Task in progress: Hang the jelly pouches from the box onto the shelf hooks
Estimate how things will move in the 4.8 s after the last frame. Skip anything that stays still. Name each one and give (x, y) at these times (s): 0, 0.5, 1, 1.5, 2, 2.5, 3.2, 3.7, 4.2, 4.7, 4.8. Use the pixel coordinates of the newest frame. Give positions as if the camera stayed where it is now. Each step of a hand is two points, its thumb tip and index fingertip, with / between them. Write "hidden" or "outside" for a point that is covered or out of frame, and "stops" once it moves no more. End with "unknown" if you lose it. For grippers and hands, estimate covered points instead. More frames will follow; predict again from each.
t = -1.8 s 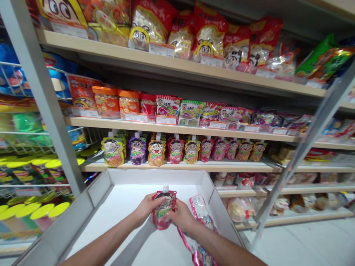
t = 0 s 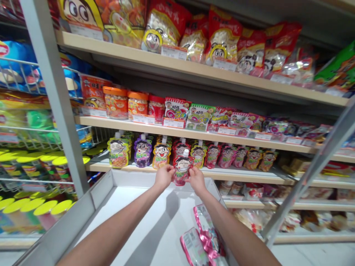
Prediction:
red jelly pouch: (182, 168) (181, 159) (182, 156) stops
pink peach jelly pouch: (194, 250) (194, 250) (194, 250) outside (205, 264) (191, 224) (183, 211) (182, 213) (184, 205) (201, 180) (209, 173)
left hand: (175, 170)/(175, 171) (173, 162)/(175, 160) (177, 165)/(176, 158) (187, 250)/(198, 243) unknown
right hand: (190, 169)/(186, 169) (188, 158)/(184, 160) (188, 160)/(185, 159) (202, 235)/(197, 241) (200, 235)/(196, 243) (203, 204)/(197, 211) (187, 209)/(187, 203) (184, 209)/(186, 205) unknown

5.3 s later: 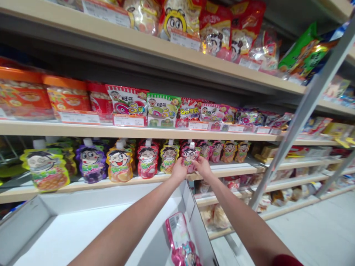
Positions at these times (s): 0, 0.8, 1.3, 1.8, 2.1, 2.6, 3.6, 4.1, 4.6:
pink peach jelly pouch: (182, 242) (182, 242) (184, 250) (179, 232) (157, 231) (150, 235) (181, 185) (190, 161) (207, 158)
left hand: (187, 167)/(186, 157) (179, 188)/(180, 174) outside/(187, 257) unknown
right hand: (191, 160)/(192, 159) (193, 162)/(193, 159) (179, 226)/(174, 219) (177, 215)/(173, 231) (165, 226)/(160, 224) (158, 217)/(154, 221) (189, 179)/(186, 177) (198, 157)/(194, 158) (216, 155)/(212, 157)

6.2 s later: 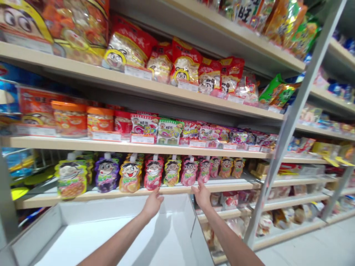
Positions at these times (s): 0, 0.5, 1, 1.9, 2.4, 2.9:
right hand: (194, 186)/(197, 182) (185, 180)/(193, 175) (183, 178)/(190, 175) (138, 192)/(136, 188) (131, 190)/(126, 187) (116, 215)/(138, 178)

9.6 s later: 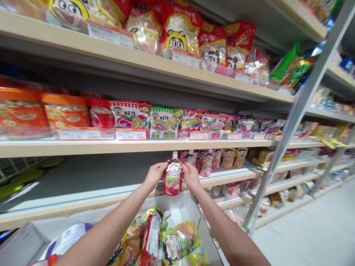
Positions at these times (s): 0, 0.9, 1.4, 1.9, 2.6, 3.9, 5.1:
red jelly pouch: (173, 177) (197, 177) (228, 164) (221, 160) stops
yellow-green jelly pouch: (181, 240) (181, 240) (181, 240) (181, 240) (181, 240) (174, 249) (162, 220)
left hand: (169, 164)/(171, 169) (193, 173)/(193, 175) (224, 168)/(219, 158) (224, 171)/(220, 161) (181, 198)/(185, 187) (163, 248)/(169, 243) (163, 187)/(164, 187)
right hand: (184, 165)/(182, 171) (208, 171)/(205, 174) (236, 160)/(232, 162) (230, 159)/(227, 157) (217, 174)/(222, 169) (180, 240)/(175, 235) (174, 202)/(172, 204)

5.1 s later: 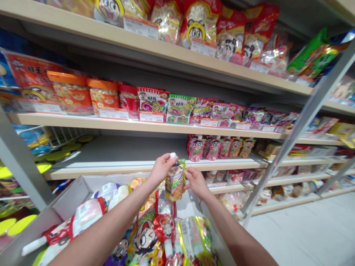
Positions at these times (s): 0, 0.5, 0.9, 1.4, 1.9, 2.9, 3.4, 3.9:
yellow-green jelly pouch: (175, 181) (181, 149) (180, 147) stops
red jelly pouch: (165, 215) (165, 215) (165, 215) (165, 216) (165, 213) (163, 153) (160, 148) (160, 147)
right hand: (184, 172)/(182, 174) (189, 147)/(187, 147) unknown

